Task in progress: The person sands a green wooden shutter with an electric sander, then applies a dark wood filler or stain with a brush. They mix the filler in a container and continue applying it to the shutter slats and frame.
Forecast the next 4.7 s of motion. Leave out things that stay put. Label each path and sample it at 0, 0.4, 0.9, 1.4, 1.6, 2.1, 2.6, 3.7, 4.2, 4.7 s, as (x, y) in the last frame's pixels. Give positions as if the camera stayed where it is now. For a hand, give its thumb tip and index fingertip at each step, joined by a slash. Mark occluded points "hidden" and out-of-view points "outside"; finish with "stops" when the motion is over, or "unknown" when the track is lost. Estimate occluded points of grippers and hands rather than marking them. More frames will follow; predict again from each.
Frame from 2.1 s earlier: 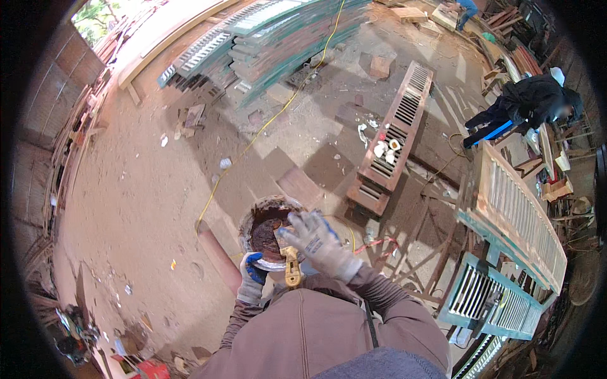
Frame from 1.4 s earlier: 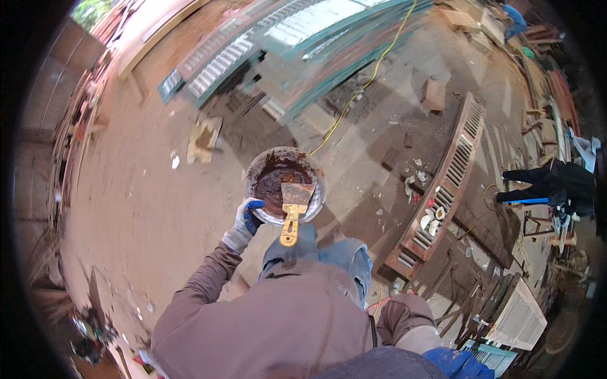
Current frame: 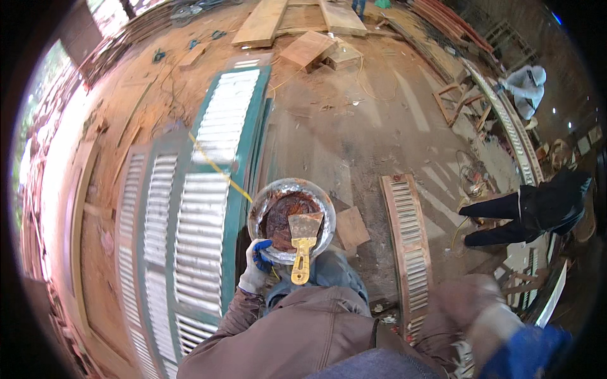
round tub of dark wood filler: (291, 221) (323, 123) (359, 54) (406, 32) (426, 30) (432, 30) (460, 33) (479, 76) (476, 83) (476, 83)
yellow-handled putty knife: (303, 245) (324, 146) (360, 67) (406, 39) (425, 36) (431, 35) (458, 36) (478, 78) stops
left hand: (264, 242)/(271, 242) (292, 131)/(297, 134) (339, 55)/(345, 59) (392, 28)/(394, 31) (417, 28)/(417, 29) (422, 25)/(423, 27) (454, 28)/(455, 31) (475, 73)/(475, 73) (474, 81)/(474, 79) (487, 78)/(489, 83)
right hand: (482, 377)/(466, 367) (461, 67)/(453, 71) (455, 7)/(451, 8) (463, 2)/(460, 2) (469, 8)/(467, 8) (472, 7)/(470, 6) (484, 17)/(484, 19) (489, 84)/(488, 85) (486, 98)/(486, 101) (494, 85)/(493, 85)

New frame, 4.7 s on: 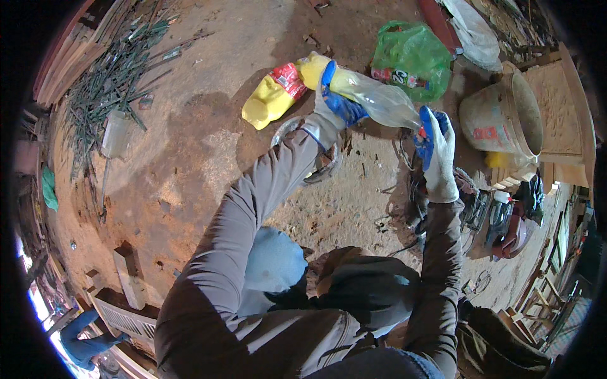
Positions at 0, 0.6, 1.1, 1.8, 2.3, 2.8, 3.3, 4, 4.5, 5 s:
clear plastic bottle of yellowish liquid: (362, 93) (315, 108) (292, 149) (268, 119) (258, 116) (260, 121) (258, 123) (254, 125) stops
red bottle cap: (424, 132) (383, 153) (340, 176) (333, 146) (332, 132) (330, 135) (357, 127) (365, 128) (356, 131) (355, 132)
left hand: (325, 62)/(358, 68) (272, 87)/(299, 83) (281, 131)/(298, 121) (229, 100)/(248, 91) (216, 102)/(237, 91) (221, 107)/(243, 99) (223, 111)/(245, 106) (221, 112)/(239, 108) stops
right hand: (432, 108)/(423, 115) (376, 108)/(385, 110) (334, 175)/(360, 159) (334, 148)/(337, 130) (323, 136)/(329, 130) (324, 140)/(332, 124) (348, 133)/(357, 115) (354, 132)/(367, 116) (348, 137)/(360, 121) (346, 139)/(357, 125)

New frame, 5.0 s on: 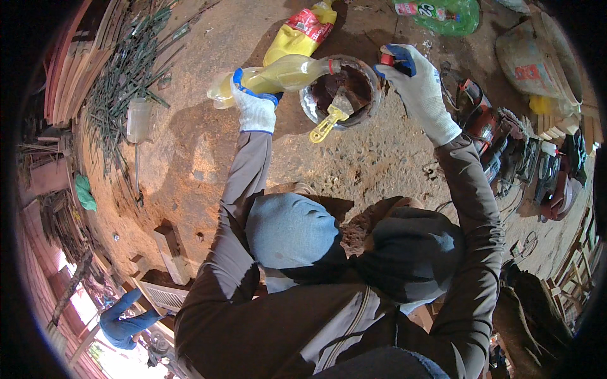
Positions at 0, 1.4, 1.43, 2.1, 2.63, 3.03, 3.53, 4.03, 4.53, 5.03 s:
clear plastic bottle of yellowish liquid: (274, 78) (266, 81) (266, 81) (266, 78) (267, 77) (284, 76) (291, 77) (293, 86) (299, 94) (297, 88)
red bottle cap: (386, 59) (379, 69) (379, 69) (377, 66) (375, 68) (364, 66) (352, 76) (350, 90) (351, 97) (352, 105)
left hand: (235, 72)/(254, 65) (228, 72)/(243, 67) (228, 72)/(242, 67) (228, 70)/(244, 64) (228, 69)/(246, 63) (245, 69)/(265, 63) (250, 63)/(276, 60) (261, 68)/(277, 65) (286, 72)/(284, 66) (274, 63)/(284, 60)
right hand: (378, 67)/(388, 52) (372, 76)/(379, 61) (372, 77)/(379, 61) (370, 76)/(377, 58) (367, 77)/(375, 58) (358, 77)/(366, 56) (357, 85)/(356, 68) (352, 103)/(355, 83) (353, 134)/(343, 122) (354, 128)/(351, 113)

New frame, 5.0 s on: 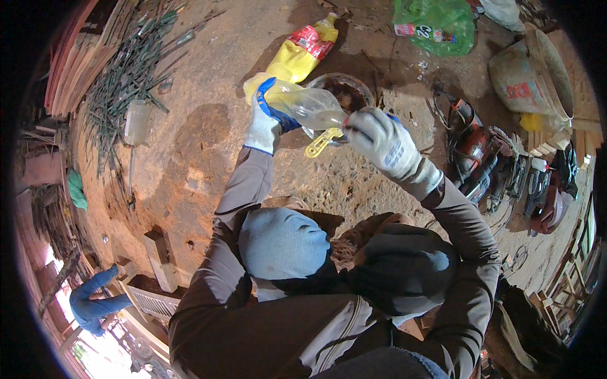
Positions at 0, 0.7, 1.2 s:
red bottle cap: (349, 122) (361, 109) (361, 117)
left hand: (277, 77)/(286, 74) (264, 78)/(287, 74) (266, 79)/(279, 74)
right hand: (350, 145)/(349, 130) (360, 121)/(367, 116) (375, 123)/(360, 100)

